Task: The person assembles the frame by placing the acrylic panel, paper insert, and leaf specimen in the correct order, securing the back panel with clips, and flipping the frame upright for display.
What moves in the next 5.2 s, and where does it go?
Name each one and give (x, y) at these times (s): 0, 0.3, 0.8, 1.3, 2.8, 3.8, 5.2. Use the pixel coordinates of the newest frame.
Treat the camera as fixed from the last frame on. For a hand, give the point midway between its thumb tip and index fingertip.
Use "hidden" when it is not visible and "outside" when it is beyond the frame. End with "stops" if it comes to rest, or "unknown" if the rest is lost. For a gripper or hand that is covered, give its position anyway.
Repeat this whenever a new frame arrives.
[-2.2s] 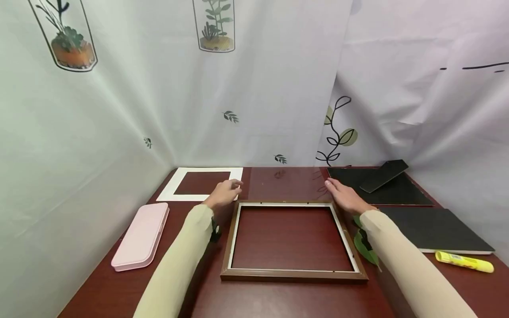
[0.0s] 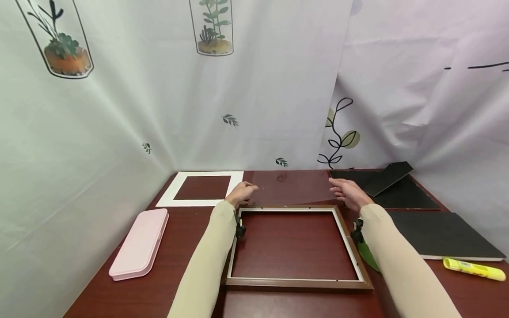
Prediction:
clear acrylic panel: (291, 186) (294, 186) (296, 183) (290, 179) (287, 217) (286, 231) (287, 240)
left hand: (253, 189) (253, 191) (254, 186) (248, 173) (235, 218) (230, 241) (233, 245)
right hand: (330, 180) (329, 183) (334, 174) (338, 173) (332, 215) (334, 227) (332, 235)

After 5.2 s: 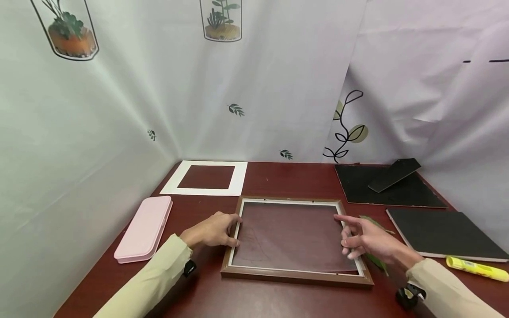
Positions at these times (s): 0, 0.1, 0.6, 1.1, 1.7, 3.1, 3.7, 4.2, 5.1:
white paper mat insert: (206, 177) (206, 177) (206, 177) (206, 177) (206, 177) (206, 177) (206, 178) (207, 177) (232, 176)
left hand: (236, 237) (235, 237) (236, 237) (235, 237) (237, 235) (218, 190) (217, 195) (219, 191) (247, 195)
right hand: (337, 230) (337, 229) (330, 231) (336, 232) (336, 230) (334, 225) (335, 225) (335, 224) (333, 220)

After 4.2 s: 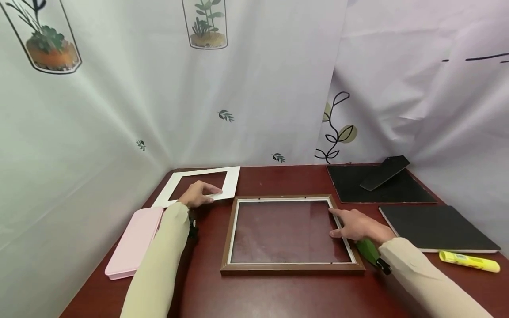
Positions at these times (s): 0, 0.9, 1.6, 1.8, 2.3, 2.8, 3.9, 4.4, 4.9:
white paper mat insert: (198, 185) (222, 182) (259, 188) (261, 185) (269, 182) (279, 185) (286, 220) (286, 223) (285, 227)
left hand: (212, 198) (239, 201) (283, 213) (288, 214) (275, 209) (220, 179) (232, 223) (232, 229) (231, 231)
right hand: (328, 225) (326, 221) (299, 193) (301, 189) (309, 188) (325, 188) (332, 221) (332, 225) (328, 231)

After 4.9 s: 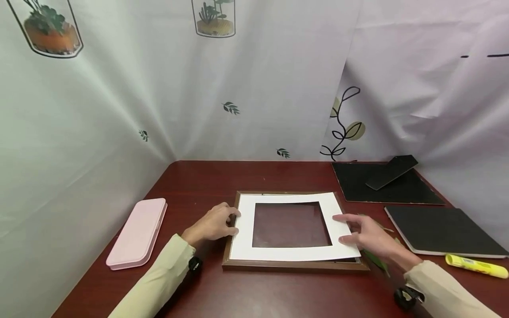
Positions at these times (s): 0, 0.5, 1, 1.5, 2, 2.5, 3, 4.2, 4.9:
light green leaf: (374, 258) (374, 258) (374, 258) (374, 258) (374, 258) (374, 258) (373, 249) (335, 224) (304, 213)
right hand: (334, 231) (329, 228) (330, 226) (338, 231) (336, 225) (353, 234) (372, 262) (347, 230) (313, 214)

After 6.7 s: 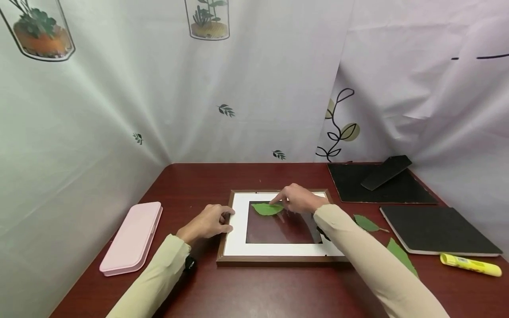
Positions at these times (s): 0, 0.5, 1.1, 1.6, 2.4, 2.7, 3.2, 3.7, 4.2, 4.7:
small dark green leaf: (366, 223) (366, 223) (366, 223) (367, 223) (343, 210) (322, 211) (305, 212) (301, 209) stops
right hand: (275, 205) (300, 200) (365, 219) (373, 226) (352, 212) (328, 213) (311, 212) (304, 212) (299, 211) (302, 209)

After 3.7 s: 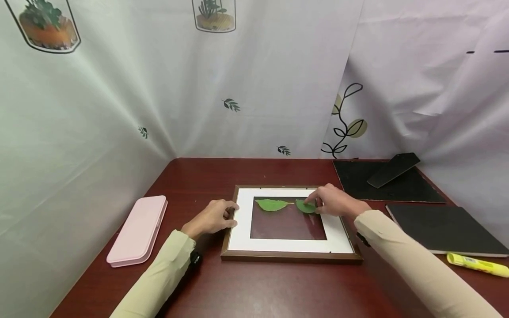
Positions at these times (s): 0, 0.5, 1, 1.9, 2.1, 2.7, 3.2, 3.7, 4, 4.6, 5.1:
large light green leaf: (408, 260) (408, 260) (408, 260) (408, 260) (405, 255) (386, 246) (367, 221) (335, 215) (320, 214) (293, 220) (281, 227)
right hand: (309, 209) (303, 208) (307, 206) (398, 254) (407, 270) (394, 257) (375, 233) (344, 224) (330, 223) (305, 225) (296, 227)

